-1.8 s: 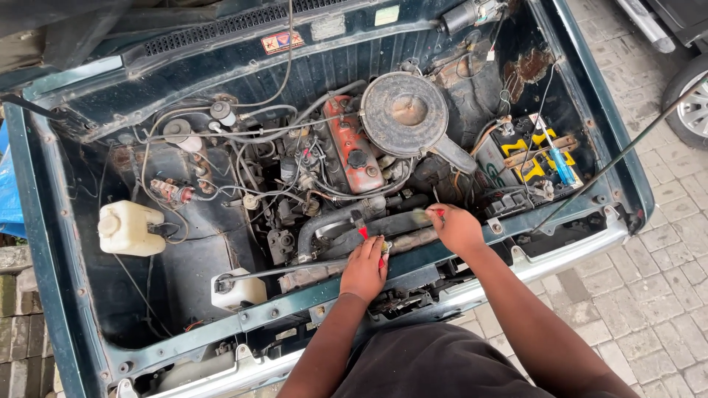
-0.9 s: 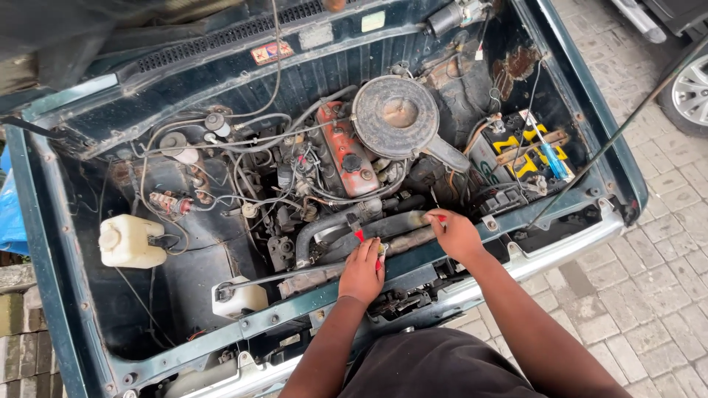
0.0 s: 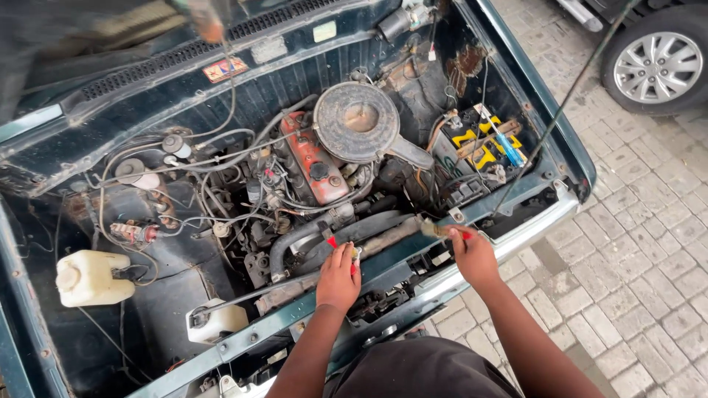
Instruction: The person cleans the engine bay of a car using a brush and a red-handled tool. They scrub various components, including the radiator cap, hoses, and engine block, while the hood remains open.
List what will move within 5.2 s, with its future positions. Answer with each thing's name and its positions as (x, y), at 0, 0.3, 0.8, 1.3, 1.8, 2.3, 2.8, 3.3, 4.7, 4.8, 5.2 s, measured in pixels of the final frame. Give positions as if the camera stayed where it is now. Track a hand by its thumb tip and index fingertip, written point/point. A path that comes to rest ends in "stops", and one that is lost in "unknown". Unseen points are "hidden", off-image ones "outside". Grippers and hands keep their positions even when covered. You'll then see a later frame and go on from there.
red-tipped wooden brush with pale bristles: (446, 231) (450, 244) (473, 241) (503, 221) (491, 251) (464, 262) (440, 272) (447, 275) (445, 290) (453, 279) (436, 273)
red-handled brush with dark bristles: (337, 248) (340, 248) (339, 248) (336, 250) (335, 250) (335, 251) (337, 251) (336, 259) (388, 338) (389, 337) (407, 309)
left hand: (357, 264)/(351, 244) (357, 263)/(352, 244) (358, 263)/(352, 243) (354, 265)/(347, 245) (353, 263)/(346, 244) (354, 263)/(346, 245) (355, 264)/(348, 245) (347, 268)/(344, 249) (390, 348)/(389, 320) (393, 346)/(392, 318) (409, 335)/(423, 313)
right hand: (450, 232)/(448, 233) (453, 238)/(448, 236) (479, 237)/(468, 238) (504, 227)/(496, 224) (499, 252)/(484, 252) (476, 261)/(461, 261) (447, 274)/(433, 271) (459, 274)/(442, 272) (447, 296)/(434, 283) (454, 285)/(444, 275) (439, 281)/(425, 269)

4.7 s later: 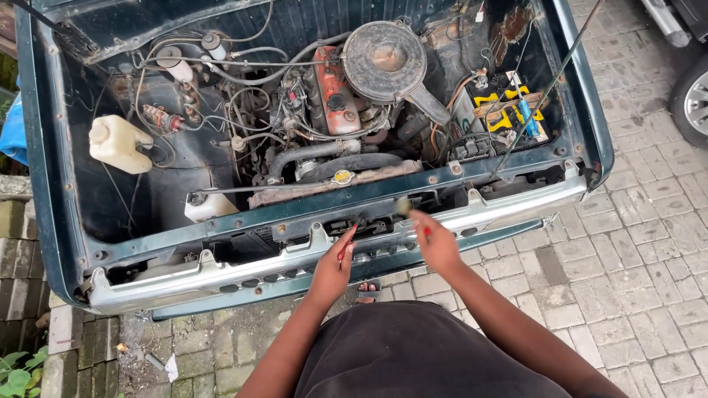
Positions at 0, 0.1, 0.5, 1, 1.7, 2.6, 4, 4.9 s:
red-tipped wooden brush with pale bristles: (416, 219) (428, 214) (416, 210) (414, 213) (413, 215) (430, 204) (379, 228) (362, 206)
red-handled brush with dark bristles: (348, 240) (350, 239) (375, 224) (376, 212) (360, 199) (375, 221) (341, 228) (319, 217)
left hand: (348, 247)/(354, 226) (350, 246)/(357, 224) (370, 248)/(388, 232) (378, 241)/(387, 227) (365, 234)/(377, 211) (384, 217)/(387, 215) (346, 235)/(345, 232) (326, 218)/(326, 218)
right hand: (416, 224)/(408, 212) (426, 217)/(421, 209) (417, 218)/(407, 205) (413, 219)/(409, 211) (415, 226)/(409, 216) (437, 200)/(425, 210) (385, 226)/(375, 227) (362, 204)/(362, 213)

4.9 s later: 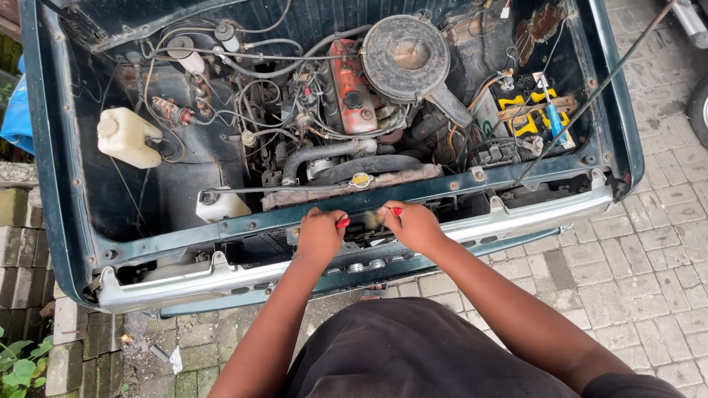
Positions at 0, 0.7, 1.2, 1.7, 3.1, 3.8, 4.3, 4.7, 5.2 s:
red-tipped wooden brush with pale bristles: (385, 216) (363, 221) (344, 239) (342, 238) (387, 226) (416, 216) (440, 209) (487, 195) (543, 196)
red-handled brush with dark bristles: (336, 222) (312, 212) (298, 217) (294, 224) (341, 226) (357, 224) (369, 220) (385, 214) (410, 203)
left hand: (344, 223)/(343, 223) (320, 201)/(331, 203) (303, 205)/(320, 206) (296, 208)/(314, 206) (345, 217)/(357, 214) (363, 220)/(373, 215) (378, 213)/(387, 212) (396, 206)/(407, 211) (417, 200)/(429, 194)
right hand: (386, 214)/(385, 222) (361, 217)/(372, 231) (343, 241)/(351, 246) (340, 238)/(338, 241) (387, 228)/(380, 225) (420, 220)/(408, 217) (440, 216)/(430, 209) (484, 200)/(480, 193) (545, 201)/(535, 195)

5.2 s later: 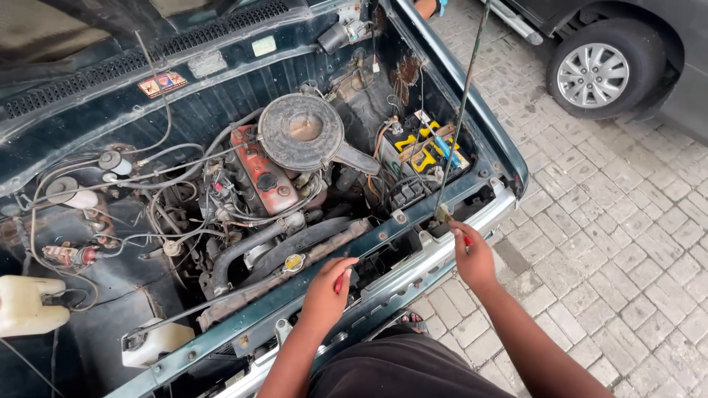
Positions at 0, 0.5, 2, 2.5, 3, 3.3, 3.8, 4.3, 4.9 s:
red-tipped wooden brush with pale bristles: (455, 227) (419, 221) (424, 217) (420, 190) (417, 194) (416, 198) (396, 213) (373, 231) (333, 260)
red-handled brush with dark bristles: (342, 277) (348, 255) (316, 266) (319, 266) (312, 273) (301, 272) (283, 276) (268, 298) (263, 314)
left hand: (346, 273)/(356, 262) (353, 247)/(367, 241) (319, 253)/(332, 249) (323, 253)/(336, 251) (316, 257)/(329, 256) (303, 266)/(316, 263) (286, 271)/(300, 266) (266, 290)/(283, 286) (266, 303)/(283, 296)
right hand: (458, 231)/(449, 227) (424, 227)/(415, 223) (429, 210)/(421, 220) (418, 194)/(416, 191) (413, 200)/(413, 195) (414, 204)/(410, 200) (394, 218)/(391, 212) (374, 237)/(371, 232) (337, 266)/(329, 262)

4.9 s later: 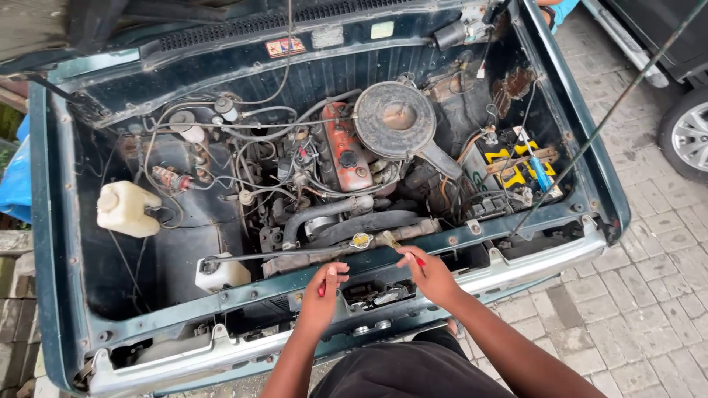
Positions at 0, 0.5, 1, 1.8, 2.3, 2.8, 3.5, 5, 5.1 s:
red-tipped wooden brush with pale bristles: (403, 250) (412, 238) (411, 246) (396, 257) (433, 242) (412, 231) (352, 159) (357, 143) (360, 144)
red-handled brush with dark bristles: (326, 280) (324, 275) (326, 275) (331, 265) (335, 274) (321, 204) (325, 180) (321, 144) (321, 142)
left hand: (332, 270)/(347, 269) (326, 265)/(343, 263) (321, 268)/(342, 264) (328, 260)/(346, 255) (333, 272)/(347, 262) (328, 192)/(337, 192) (327, 179)/(329, 173) (327, 139)/(327, 140) (326, 139)/(327, 140)
right hand: (407, 257)/(396, 251) (413, 246)/(407, 236) (412, 255)/(405, 244) (401, 263)/(389, 257) (438, 253)/(426, 243) (429, 231)/(410, 228) (359, 149)/(352, 160) (358, 139)/(361, 145) (358, 137)/(367, 140)

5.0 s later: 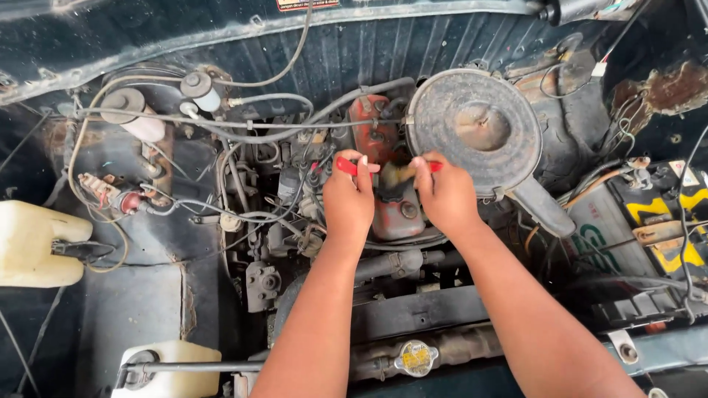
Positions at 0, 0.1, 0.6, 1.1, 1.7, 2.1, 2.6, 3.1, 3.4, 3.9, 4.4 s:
red-tipped wooden brush with pale bristles: (412, 169) (416, 170) (414, 172) (414, 175) (403, 176) (401, 174) (402, 175) (408, 183) (412, 189) (412, 183) (409, 174)
red-handled brush with dark bristles: (352, 168) (352, 166) (350, 165) (337, 164) (324, 161) (343, 161) (358, 166) (352, 169) (354, 171) (354, 171) (343, 173)
left hand: (363, 161)/(362, 162) (361, 161)/(363, 163) (356, 158)/(362, 163) (342, 158)/(350, 160) (327, 154)/(330, 149) (346, 158)/(351, 157) (365, 163)/(367, 161) (362, 166)/(363, 165) (361, 169)/(362, 165) (359, 170)/(362, 170) (351, 170)/(356, 167)
right hand: (416, 163)/(417, 172) (415, 160)/(427, 164) (420, 161)/(422, 167) (421, 158)/(419, 176) (401, 164)/(405, 177) (399, 164)/(399, 180) (406, 163)/(402, 178) (418, 163)/(413, 180) (408, 168)/(416, 188) (415, 165)/(419, 173) (414, 164)/(410, 168)

